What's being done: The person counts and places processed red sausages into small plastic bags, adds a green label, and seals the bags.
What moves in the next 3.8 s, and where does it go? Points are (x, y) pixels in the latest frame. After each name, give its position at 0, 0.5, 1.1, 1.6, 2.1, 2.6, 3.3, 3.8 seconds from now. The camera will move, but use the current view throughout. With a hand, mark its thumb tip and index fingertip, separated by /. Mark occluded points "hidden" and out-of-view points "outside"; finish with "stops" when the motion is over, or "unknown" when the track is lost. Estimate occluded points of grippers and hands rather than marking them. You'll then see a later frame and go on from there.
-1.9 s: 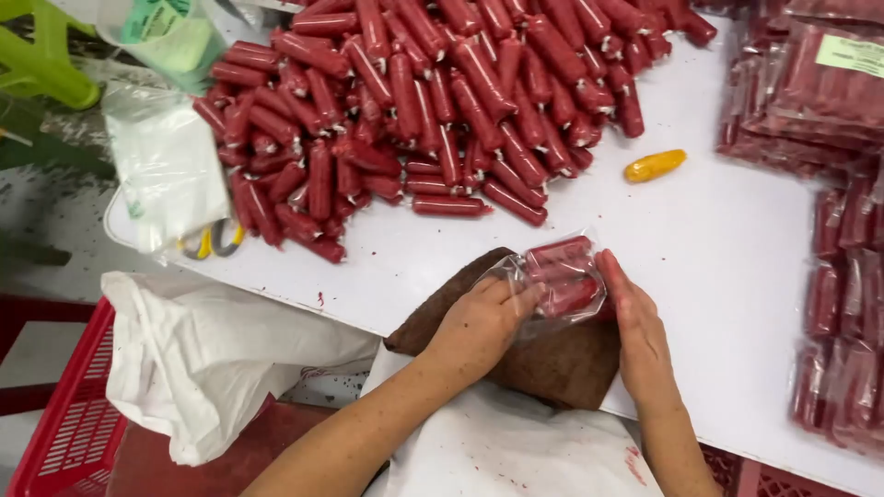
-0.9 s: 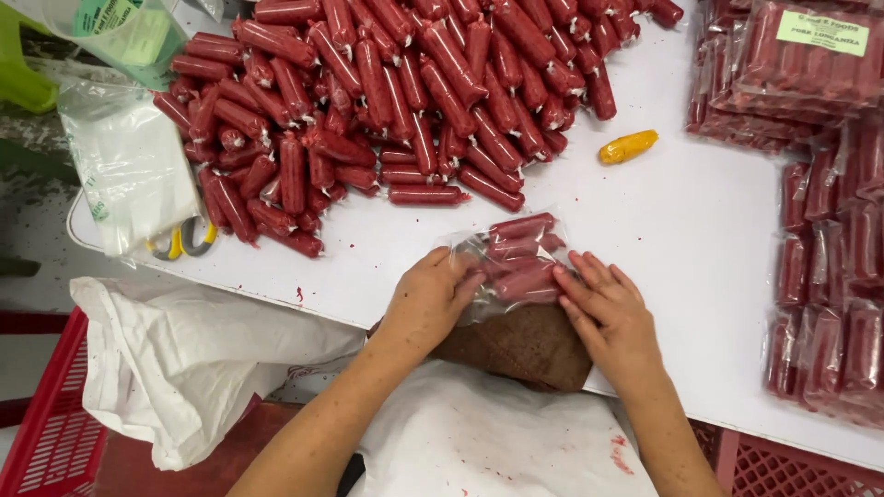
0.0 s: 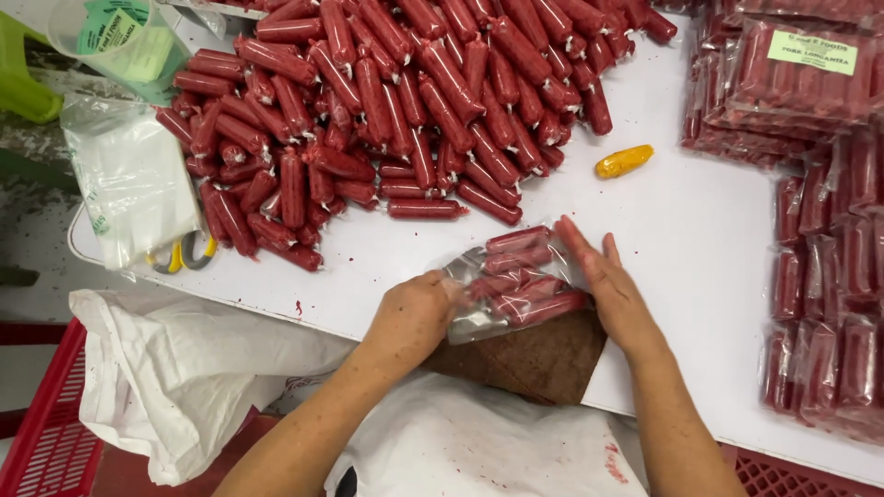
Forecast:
clear plastic bag of red sausages: (521, 280) (549, 264) (538, 264) (525, 278) (519, 278) (549, 279) (568, 281) (517, 302)
left hand: (457, 301)/(449, 303) (507, 306)/(499, 314) (467, 268)/(470, 263) (465, 360)/(470, 362) (454, 351)/(455, 365) (543, 286)/(542, 293) (555, 294)/(556, 288) (448, 317)/(450, 307)
right hand: (583, 253)/(558, 222) (625, 231)/(602, 192) (479, 329)/(483, 265) (501, 297)/(493, 281) (535, 331)/(514, 283) (544, 364)/(550, 364) (525, 359)/(523, 359) (555, 330)/(566, 283)

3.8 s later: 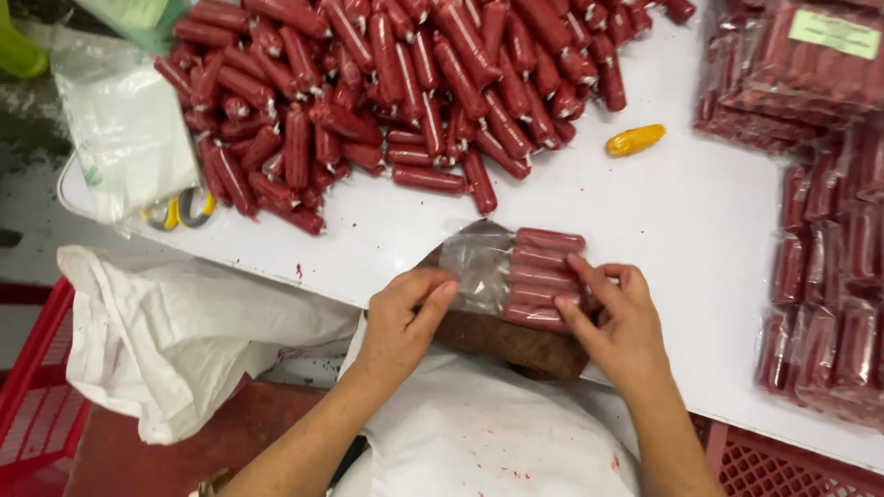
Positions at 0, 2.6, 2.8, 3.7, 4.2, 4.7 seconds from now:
clear plastic bag of red sausages: (525, 276) hidden (529, 278) (554, 281) (533, 291) (565, 327)
green paper label: hidden (387, 195) (412, 262) (552, 282) (555, 295) (560, 337)
left hand: (456, 287)/(458, 278) (363, 201)/(364, 170) (399, 274)/(397, 260) (548, 283)/(532, 286) (491, 333)/(478, 328) (522, 388)/(510, 229)

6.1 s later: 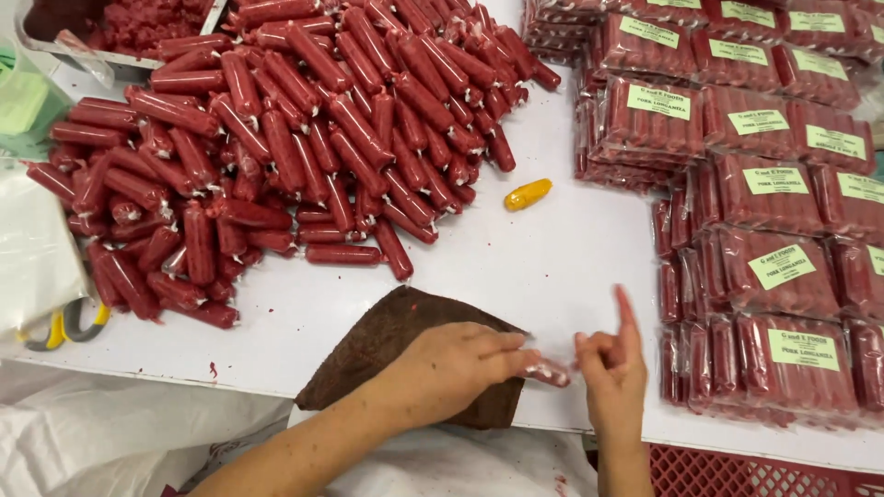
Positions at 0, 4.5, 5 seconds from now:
left hand: (502, 371)/(533, 354) (394, 333)/(387, 316) (339, 174)/(309, 139)

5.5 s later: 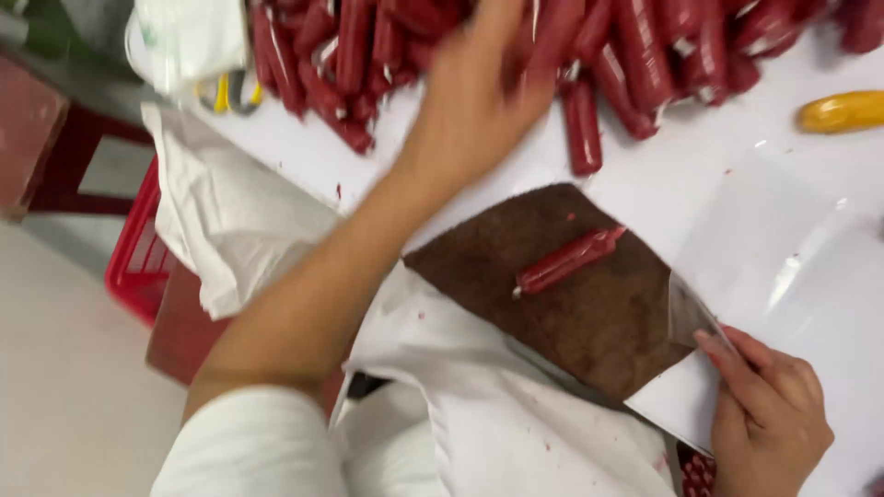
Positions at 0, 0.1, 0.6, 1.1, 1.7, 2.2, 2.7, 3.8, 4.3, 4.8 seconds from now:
clear plastic bag for sausages: (753, 255) (763, 249) (757, 253) (770, 242) (756, 249) (750, 250) (836, 292) hidden hidden (595, 306)
red sausage: (568, 261) (568, 261) (593, 272) (582, 267) (609, 262) (581, 274) (606, 267) hidden hidden hidden
red sausage: (550, 144) (542, 171) (592, 239) (573, 241) (608, 245) (580, 257) (605, 244) hidden hidden hidden
red sausage: hidden hidden hidden outside (593, 232) (566, 242) (595, 234) hidden hidden hidden
red sausage: hidden hidden hidden hidden outside outside (559, 240) hidden hidden hidden
right hand: (739, 367)/(707, 337) (738, 370)/(712, 330) (717, 363)/(709, 329) (717, 356)/(715, 325) (729, 378)/(703, 332) (720, 365)/(703, 330) (797, 404)/(864, 353) unknown

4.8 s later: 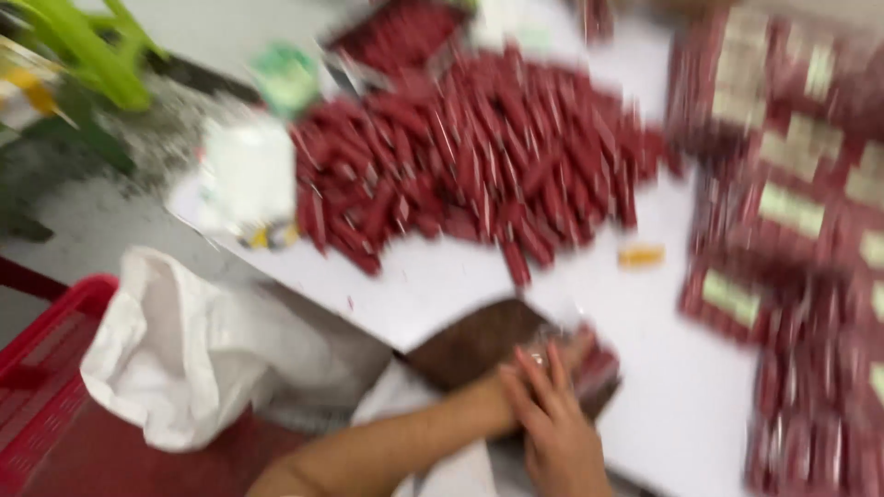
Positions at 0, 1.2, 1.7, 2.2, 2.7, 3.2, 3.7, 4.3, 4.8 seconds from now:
clear plastic bag for sausages: (573, 362) (537, 348) (522, 353) (525, 354) (538, 348) (550, 339) (560, 329) (546, 348) (536, 346)
red sausage: (514, 260) (514, 260) (514, 260) (443, 293) (537, 348) hidden hidden hidden hidden
left hand: (589, 359)/(592, 326) (565, 371)/(564, 328) (471, 287)/(478, 288) (450, 305)/(451, 284) (519, 353)/(521, 350) (513, 350)/(512, 353) (504, 343)/(495, 315) (485, 405)/(477, 411) (480, 393)/(477, 391)
right hand: (531, 416)/(502, 376) (581, 360)/(581, 339) (575, 363)/(582, 330) (575, 367)/(591, 333) (578, 364)/(593, 329) (600, 310)/(581, 277) (502, 384)/(525, 315) (533, 365)/(522, 345) (546, 389)/(543, 350)

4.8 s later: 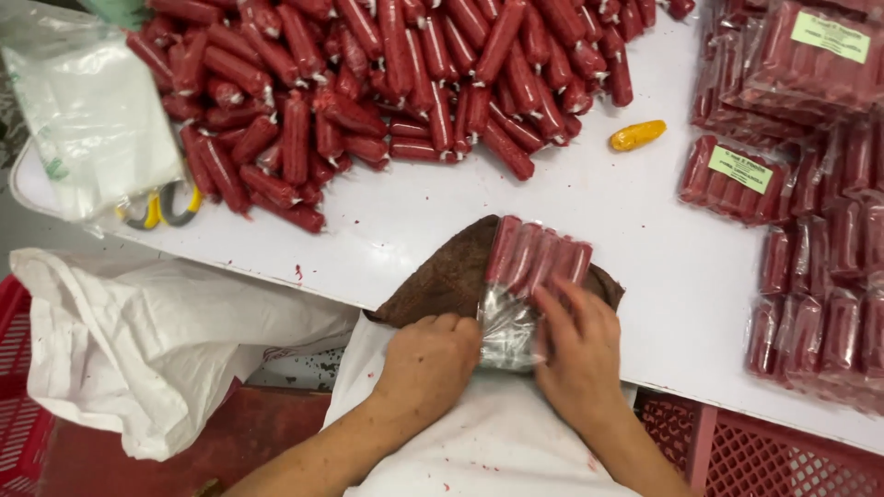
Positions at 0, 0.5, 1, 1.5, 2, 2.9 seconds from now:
clear plastic bag for sausages: (529, 280) (558, 281) (565, 283) (563, 288) (517, 305) (496, 298)
left hand: (473, 341)/(469, 340) (590, 315)/(553, 291) (538, 296)/(548, 303) (538, 317)/(543, 309) (452, 325)/(435, 274) (464, 344)/(434, 233)
right hand: (546, 326)/(538, 286) (559, 355)/(555, 352) (570, 365)/(555, 354) (537, 367)/(525, 359) (545, 291)/(530, 249) (504, 349)/(527, 266)

